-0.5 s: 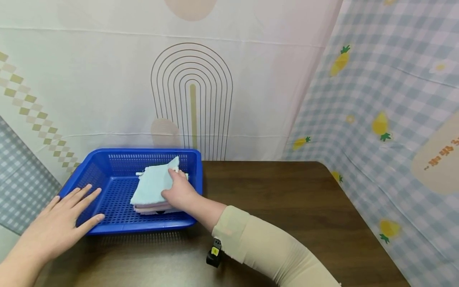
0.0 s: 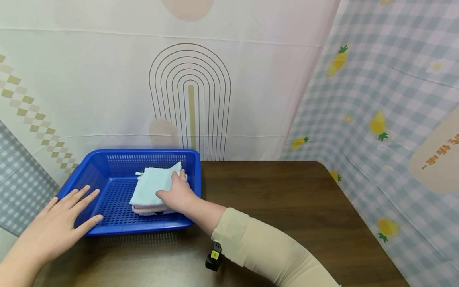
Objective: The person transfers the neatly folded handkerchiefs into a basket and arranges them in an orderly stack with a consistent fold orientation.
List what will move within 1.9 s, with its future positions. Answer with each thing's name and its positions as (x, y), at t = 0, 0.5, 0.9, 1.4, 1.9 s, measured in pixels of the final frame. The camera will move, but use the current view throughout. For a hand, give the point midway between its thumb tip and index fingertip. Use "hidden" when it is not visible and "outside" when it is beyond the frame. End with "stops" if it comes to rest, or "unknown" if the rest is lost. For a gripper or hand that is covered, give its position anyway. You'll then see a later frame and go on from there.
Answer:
left hand: (104, 202) (104, 202) (105, 202) (113, 200) (127, 200)
right hand: (168, 180) (168, 176) (166, 172) (171, 170) (183, 176)

